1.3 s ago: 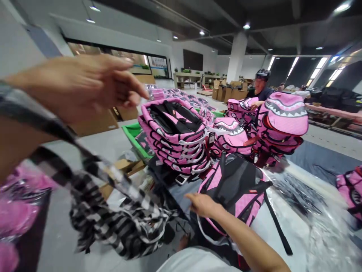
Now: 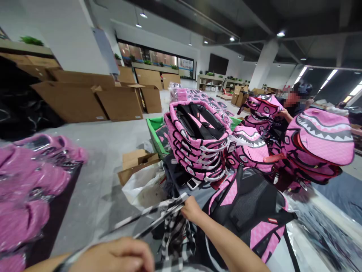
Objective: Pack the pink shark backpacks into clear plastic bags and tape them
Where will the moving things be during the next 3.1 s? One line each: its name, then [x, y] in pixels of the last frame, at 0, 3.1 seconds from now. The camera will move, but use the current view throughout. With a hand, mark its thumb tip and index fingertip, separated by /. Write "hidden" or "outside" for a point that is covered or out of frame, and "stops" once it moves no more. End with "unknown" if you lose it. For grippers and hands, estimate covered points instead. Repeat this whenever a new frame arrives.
black and white checkered apron: [175, 230] [148, 178]

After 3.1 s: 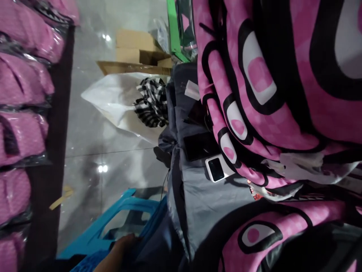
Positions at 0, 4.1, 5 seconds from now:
pink shark backpack: [294, 242] [241, 222] [259, 221]

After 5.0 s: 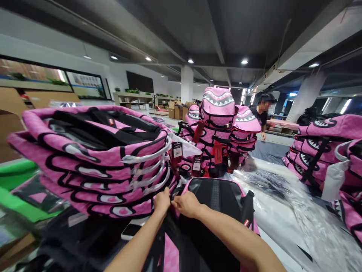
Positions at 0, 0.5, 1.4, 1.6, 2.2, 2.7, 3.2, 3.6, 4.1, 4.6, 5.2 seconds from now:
pink shark backpack: [215, 215] [224, 228] [230, 227] [228, 227] [216, 218] [227, 239] [217, 231] [216, 218] [220, 260] [219, 265] [215, 247]
right hand: [171, 204]/[176, 209] [194, 199]/[191, 207] outside [256, 211]/[255, 209] [244, 223]/[243, 215] [273, 219]/[278, 223] [234, 190]/[236, 183] [227, 199]/[227, 183] [234, 218]/[231, 204] [224, 208]/[227, 200] [221, 202]/[227, 198]

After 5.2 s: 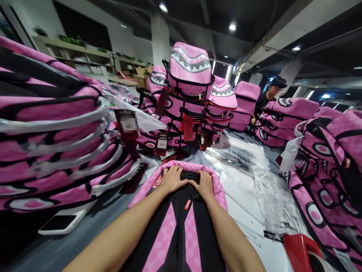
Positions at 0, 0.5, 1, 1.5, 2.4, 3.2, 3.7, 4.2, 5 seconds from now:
pink shark backpack: [180, 219] [178, 221] [175, 200] [179, 212] [171, 219] [174, 220] [174, 211] [178, 208] [182, 189]
left hand: [188, 178]/[183, 170] [191, 198]/[189, 180] [190, 198]/[195, 182] [191, 192]/[194, 178] [179, 177]/[184, 175] unknown
right hand: [190, 179]/[196, 174] [189, 171]/[190, 168] [166, 169]/[167, 163] [201, 167]/[197, 158] [170, 227]/[170, 220] outside/[150, 271] outside/[157, 266] [189, 193]/[192, 180] [215, 167]/[216, 169]

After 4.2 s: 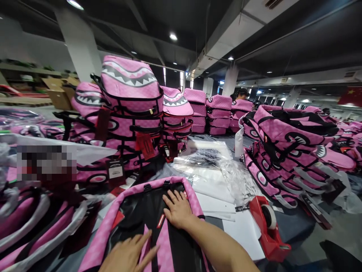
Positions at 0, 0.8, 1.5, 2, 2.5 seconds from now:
pink shark backpack: [153, 230] [154, 209] [151, 210] [156, 220] [147, 258]
clear plastic bag: hidden [170, 173] [174, 170] [162, 178] [154, 225]
left hand: [150, 246]/[156, 230] [161, 217]/[164, 199] [163, 214]/[163, 198] [164, 213]/[166, 204] [138, 269]/[142, 263]
right hand: [162, 210]/[163, 196] [186, 173]/[188, 175] [188, 169]/[187, 171] [166, 186]/[168, 189] outside/[155, 247]

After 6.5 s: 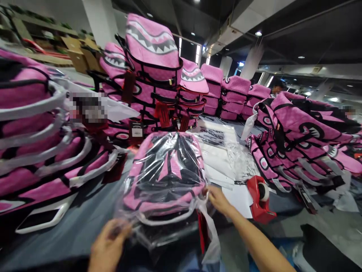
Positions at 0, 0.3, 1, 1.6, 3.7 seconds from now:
clear plastic bag: [165, 189] [160, 197] [161, 191] [163, 188] [163, 205]
right hand: [209, 194]/[206, 198] [222, 210]/[223, 213] [206, 263]/[205, 240] [210, 264]/[205, 260] [236, 238]/[238, 246]

